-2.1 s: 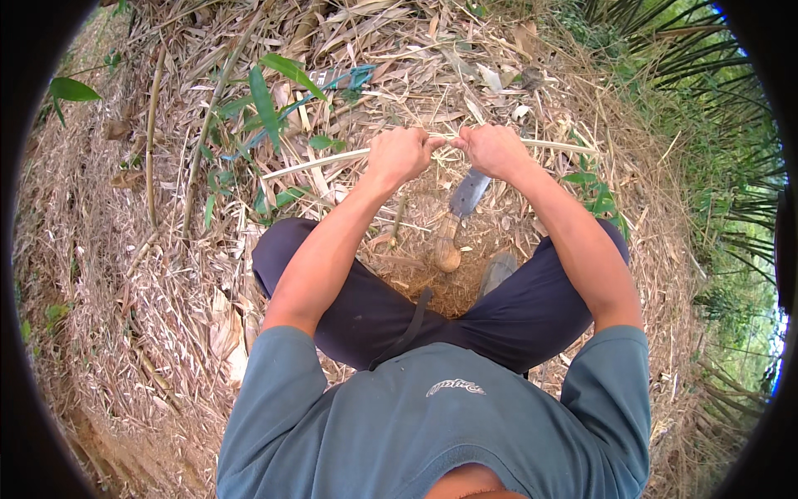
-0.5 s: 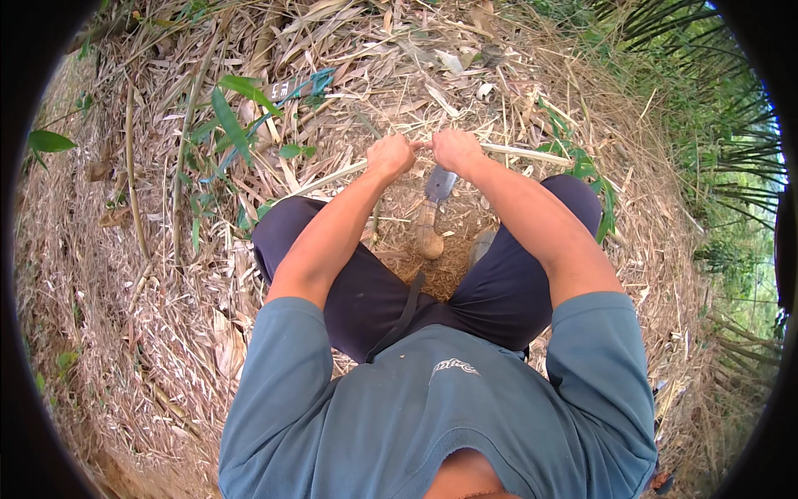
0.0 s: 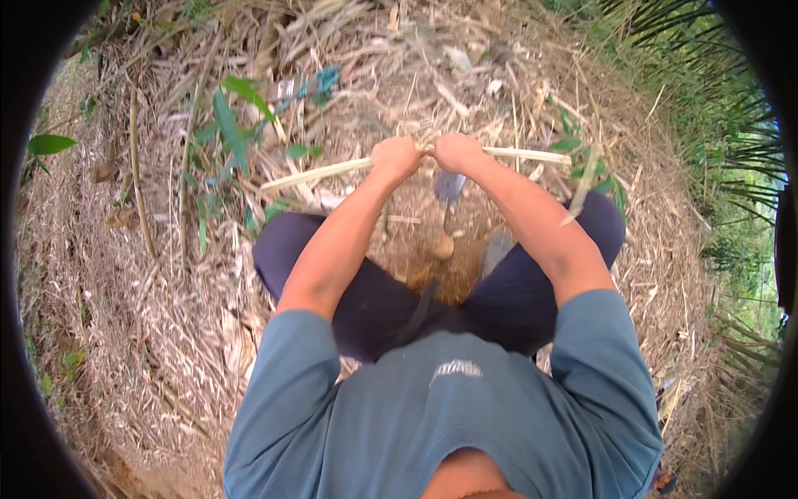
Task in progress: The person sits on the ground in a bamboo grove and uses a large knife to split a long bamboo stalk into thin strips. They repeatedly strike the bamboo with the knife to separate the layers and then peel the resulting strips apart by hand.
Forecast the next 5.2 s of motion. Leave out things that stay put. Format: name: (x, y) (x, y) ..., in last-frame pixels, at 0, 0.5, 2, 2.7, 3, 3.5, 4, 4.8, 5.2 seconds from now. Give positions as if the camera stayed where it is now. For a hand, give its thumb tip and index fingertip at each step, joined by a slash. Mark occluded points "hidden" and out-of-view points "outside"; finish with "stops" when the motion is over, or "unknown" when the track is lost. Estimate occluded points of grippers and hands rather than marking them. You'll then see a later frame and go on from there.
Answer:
large knife with wooden handle: (448, 200) (448, 200) (448, 200) (448, 200) (448, 200) (449, 188) (474, 173) (460, 171) (463, 219)
pale bamboo strip: (424, 152) (367, 92) (419, 157) (377, 192) (352, 183) (353, 198) (354, 217) (285, 272) (306, 295)
left hand: (424, 145)/(405, 151) (365, 82)/(378, 114) (384, 169)/(371, 178) (341, 216)/(321, 234) (295, 199)/(294, 198) (308, 202)/(306, 199) (341, 219)/(336, 216) (202, 246)/(225, 246) (245, 248)/(253, 255)
right hand: (432, 147)/(445, 148) (456, 94)/(472, 100) (464, 145)/(477, 146) (422, 168)/(431, 173) (428, 170)/(438, 180) (430, 218)/(455, 191) (471, 188)/(474, 189) (486, 196)/(485, 184) (501, 217)/(505, 208)

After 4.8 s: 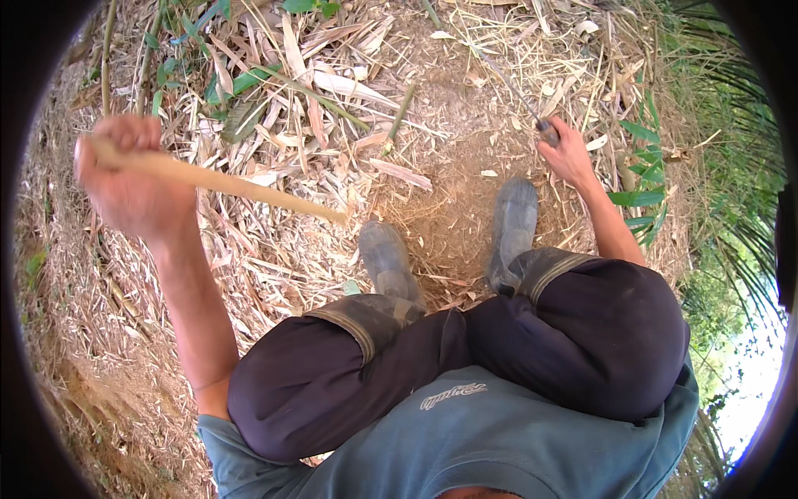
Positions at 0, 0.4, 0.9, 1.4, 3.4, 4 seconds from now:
large knife with wooden handle: (521, 100) (502, 159) (497, 154) (562, 57) (580, 108) (605, 71)
pale bamboo strip: (224, 182) (257, 219) hidden hidden hidden hidden
short green bamboo stick: (401, 112) (401, 112) (403, 110) (320, 119) (278, 140) (280, 154)
left hand: (95, 139)/(126, 135) (172, 134)/(185, 147) (402, 136)/(389, 131) (329, 143)/(316, 145) (292, 149)/(284, 159) (292, 165)/(284, 166)
right hand: (543, 144)/(546, 129) (551, 178)/(558, 168) (541, 173)/(555, 168) (585, 82)/(596, 93) (584, 165)/(585, 168) (603, 111)/(611, 120)

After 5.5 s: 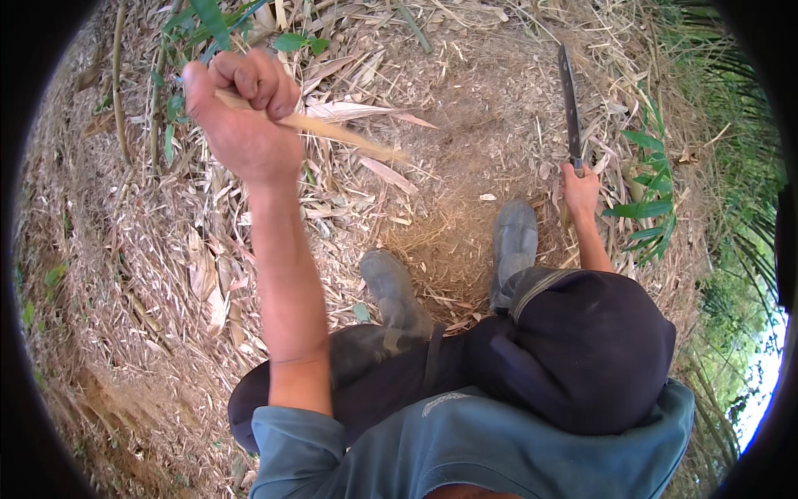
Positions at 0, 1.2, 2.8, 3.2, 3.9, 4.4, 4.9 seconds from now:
large knife with wooden handle: (571, 115) (467, 130) (471, 111) (395, 113) (430, 154) (463, 132) (469, 135)
pale bamboo strip: (318, 126) (393, 133) (368, 112) (376, 118) (422, 185) (422, 192) (431, 185)
left hand: (189, 64)/(253, 99) (304, 151)/(322, 177) (327, 109)/(324, 92) (345, 117)/(336, 113) (416, 231)/(404, 229) (417, 236)/(404, 235) (429, 233)/(420, 227)
right hand: (566, 166)/(566, 174) (504, 167)/(514, 164) (516, 163)/(522, 160) (469, 172)/(478, 170) (500, 180)/(505, 174) (511, 164)/(518, 159) (519, 170)/(526, 166)

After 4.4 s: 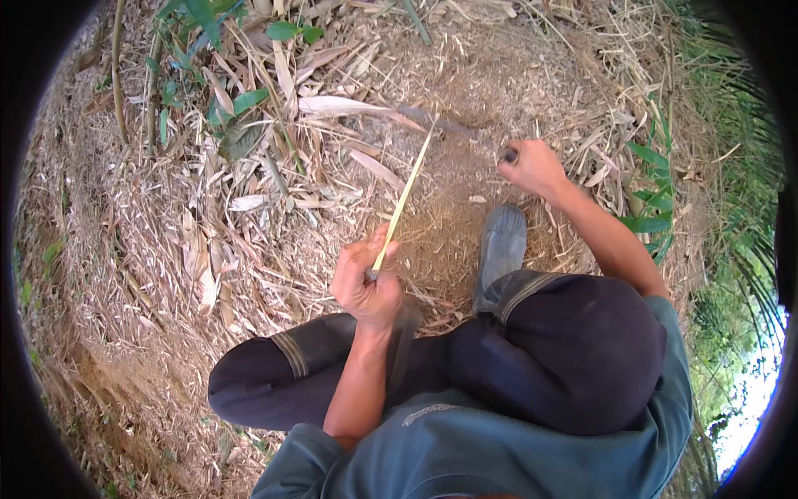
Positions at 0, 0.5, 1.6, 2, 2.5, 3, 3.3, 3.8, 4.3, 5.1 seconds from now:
large knife with wooden handle: (459, 130) (464, 133) (440, 156) (472, 116) (415, 198) (422, 174) (452, 141) (474, 121) (487, 31) (456, 29)
pale bamboo strip: (405, 196) (414, 191) (398, 187) (416, 192) (427, 178) (416, 190) (441, 195) (401, 177) (443, 81) (449, 78)
left hand: (396, 241)/(383, 238) (409, 239)/(399, 233) (394, 231)/(379, 227) (415, 245)/(405, 233) (417, 246)/(411, 236) (409, 245)/(397, 236) (440, 255)/(441, 245) (391, 222)/(374, 205) (449, 84)/(441, 68) (456, 84)/(444, 68)
right hand: (506, 167)/(513, 161) (513, 174)/(521, 169) (504, 172)/(511, 165) (513, 153)/(521, 153) (491, 211)/(503, 199) (490, 202)/(499, 190) (510, 182)/(520, 173) (515, 158)/(524, 156) (523, 150)/(524, 133) (468, 122)/(484, 92)

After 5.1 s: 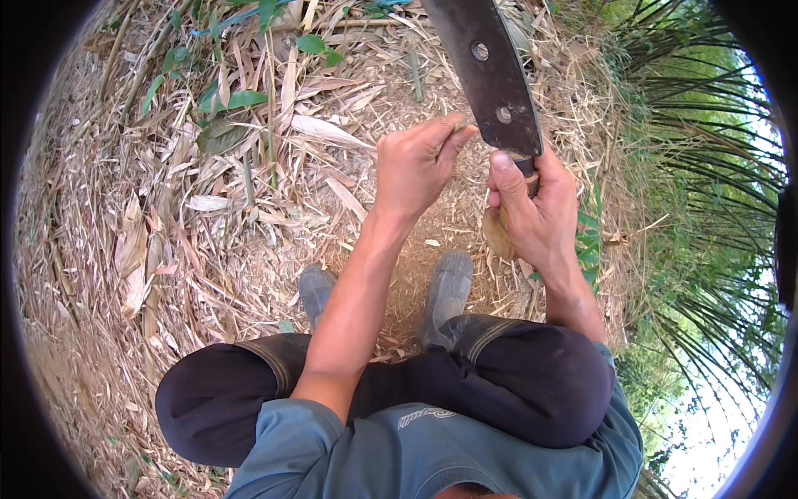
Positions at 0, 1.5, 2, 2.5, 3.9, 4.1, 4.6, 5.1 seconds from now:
large knife with wooden handle: (496, 94) (496, 110) (510, 106) (497, 120) (447, 81) (441, 81) (441, 94) (419, 147)
pale bamboo strip: (466, 127) (446, 142) (463, 135) (463, 145) (474, 139) (472, 142) (451, 134) (458, 155)
left hand: (470, 133)/(465, 118) (640, 25)/outside (627, 43)/outside (601, 32)/outside (473, 118)/(467, 109) (471, 123)/(465, 114) (537, 42)/outside (482, 68)/(480, 17)
right hand: (491, 156)/(495, 142) (492, 155)/(505, 150) (503, 149)/(509, 142) (496, 160)/(508, 161) (476, 168)/(478, 171) (473, 171)/(476, 172) (470, 172)/(476, 171) (449, 185)/(455, 179)

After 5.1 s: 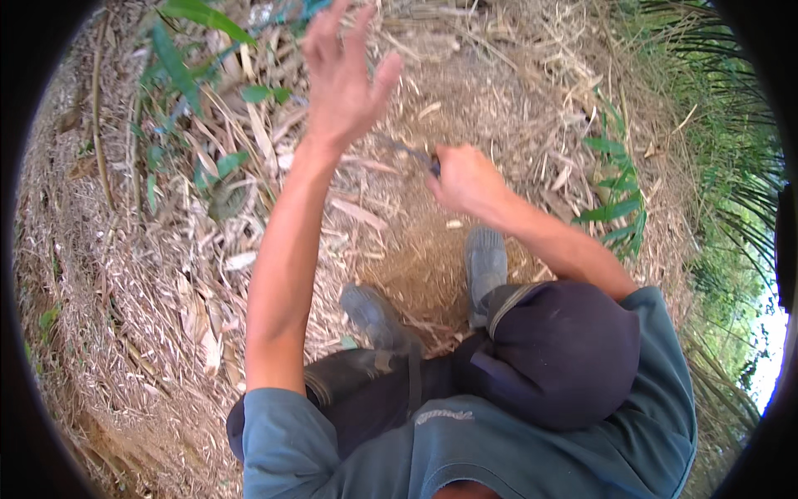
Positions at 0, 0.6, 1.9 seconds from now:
large knife with wooden handle: (393, 145) (373, 163) (423, 137)
pale bamboo strip: (414, 151) (431, 181) (407, 190)
left hand: (395, 49)/outside (480, 225)/(470, 230) (446, 234)/(439, 256)
right hand: (437, 170)/(443, 160) (456, 207)/(464, 191) (476, 172)/(484, 166)

